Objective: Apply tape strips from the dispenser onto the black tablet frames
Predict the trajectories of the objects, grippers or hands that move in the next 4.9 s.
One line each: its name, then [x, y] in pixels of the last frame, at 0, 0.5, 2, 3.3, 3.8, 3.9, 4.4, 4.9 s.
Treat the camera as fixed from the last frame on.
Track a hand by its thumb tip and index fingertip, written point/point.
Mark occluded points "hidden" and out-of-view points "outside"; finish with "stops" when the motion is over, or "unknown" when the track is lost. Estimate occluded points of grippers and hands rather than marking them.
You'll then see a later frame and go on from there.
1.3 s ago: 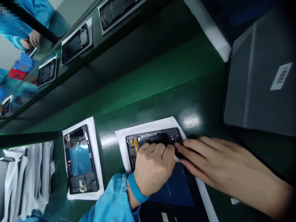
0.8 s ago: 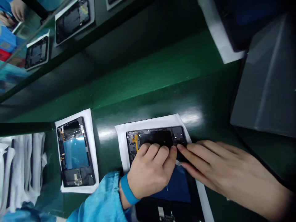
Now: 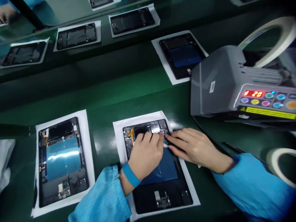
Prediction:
small white tape strip: [166, 146] [164, 145] [163, 131] stops
white tape strip: hidden hidden hidden outside [293, 123] [276, 128] [179, 153] [127, 132]
left hand: [160, 145]/[161, 134] [160, 145]/[160, 134] [160, 144]/[160, 135] [157, 138]/[159, 129] [156, 140]/[157, 132] [157, 140]/[157, 132] [130, 156]/[129, 144] [133, 154]/[131, 137]
right hand: [168, 143]/[165, 136] [167, 142]/[164, 134] [167, 132]/[167, 130] [205, 153]/[205, 141] [286, 125]/[293, 124] unknown

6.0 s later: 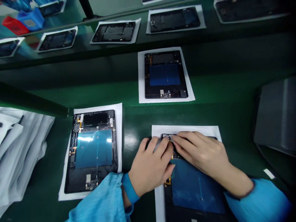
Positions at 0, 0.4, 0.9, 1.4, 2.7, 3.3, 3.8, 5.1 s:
white tape strip: [170, 139] [169, 147] [175, 145] hidden hidden hidden hidden [177, 140]
left hand: [174, 164]/[172, 145] [173, 168]/[171, 147] [164, 201]/[165, 176] [174, 149]/[169, 151] [175, 143]/[171, 148] [175, 143]/[171, 147] [173, 144]/[170, 148] [170, 138]/[173, 143]
right hand: [177, 141]/[174, 138] [176, 149]/[171, 142] [186, 170]/[175, 159] [192, 167]/[185, 164] [190, 164]/[184, 161] [192, 165]/[185, 162] [187, 150]/[180, 144] [186, 150]/[176, 141]

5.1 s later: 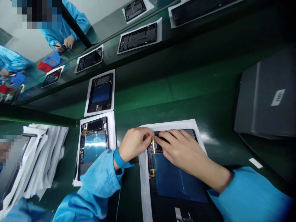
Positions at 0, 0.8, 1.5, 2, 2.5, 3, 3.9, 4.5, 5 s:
black tablet frame on white foam sheet: [100, 93] [100, 93] [100, 93] [100, 93] [100, 93] [100, 93] [100, 93] [100, 93] [77, 101]
white tape strip: [153, 137] [149, 159] [145, 193] [151, 157] [147, 156] [146, 156] [155, 140] stops
left hand: [149, 136]/[151, 140] [149, 165]/[147, 162] [138, 209]/[140, 205] [141, 169]/[144, 161] [142, 163]/[145, 159] [139, 159]/[143, 164] [155, 161]/[152, 140] [148, 169]/[145, 147] [82, 105]/[76, 112]
right hand: [163, 145]/[155, 138] [156, 157]/[146, 146] [137, 208]/[140, 211] [144, 160]/[148, 164] [144, 158]/[144, 162] [142, 159]/[144, 164] [156, 140]/[153, 138] [157, 143]/[153, 139] [168, 153]/[152, 146]

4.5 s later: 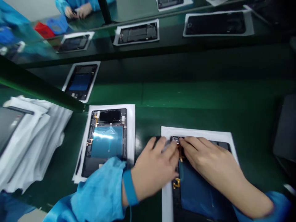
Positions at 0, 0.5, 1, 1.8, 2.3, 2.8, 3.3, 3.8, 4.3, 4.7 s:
black tablet frame on white foam sheet: [81, 81] [77, 77] [104, 62] hidden hidden [203, 193] [203, 201] stops
small white tape strip: hidden hidden hidden outside outside outside [254, 174] [293, 183] [285, 181] [271, 177]
left hand: [183, 178]/[180, 151] [100, 85]/[89, 92] [106, 78]/[101, 79] unknown
right hand: [192, 149]/[183, 143] [207, 163]/[183, 151] [203, 161]/[191, 151] [282, 208]/[265, 194] outside outside [260, 178]/[241, 165] [288, 181]/[263, 169] [286, 181]/[263, 171] [274, 179]/[250, 166]

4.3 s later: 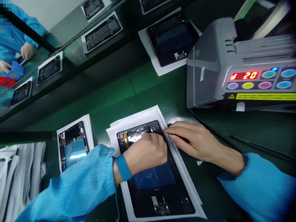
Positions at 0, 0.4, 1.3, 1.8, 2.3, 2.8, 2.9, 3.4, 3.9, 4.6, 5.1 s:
small white tape strip: [167, 136] [163, 137] [165, 144] [166, 142] [163, 145] [163, 148] [163, 148] [161, 151] [160, 154] [157, 138] [157, 138]
left hand: [160, 143]/[157, 145] [157, 140]/[158, 139] [160, 142]/[162, 141] [160, 142]/[163, 141] [155, 140]/[157, 142] [155, 143]/[157, 141] [154, 147]/[158, 140] [152, 151]/[155, 144] stops
right hand: [172, 135]/[164, 134] [168, 136]/[161, 133] [169, 144]/[161, 135] [170, 140]/[162, 136] [167, 145]/[160, 135] [167, 147]/[159, 138] [167, 147]/[159, 139] [165, 150]/[158, 144] [164, 151]/[157, 144] [160, 138]/[159, 136] [160, 139]/[159, 139]

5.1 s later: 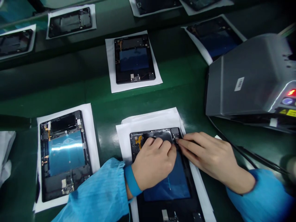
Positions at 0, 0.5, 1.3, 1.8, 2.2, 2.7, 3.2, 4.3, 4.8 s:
black tablet frame on white foam sheet: [134, 59] [134, 59] [134, 59] [134, 59] [134, 59] [134, 59] [134, 59] [105, 133] hidden
white tape strip: hidden hidden outside [184, 161] [140, 139] [139, 140] hidden hidden hidden
left hand: [172, 154]/[172, 147] [173, 155]/[173, 147] [172, 150]/[173, 143] [136, 161]/[134, 144] [141, 162]/[140, 144] [141, 160]/[140, 142] [69, 146]/[70, 129] [111, 183]/[114, 178] unknown
right hand: [182, 142]/[180, 142] [182, 149]/[175, 140] outside [194, 163]/[187, 159] [145, 139]/[141, 135] [142, 139]/[140, 137] [142, 143]/[140, 139] [182, 165]/[170, 156] [246, 150]/[263, 139]

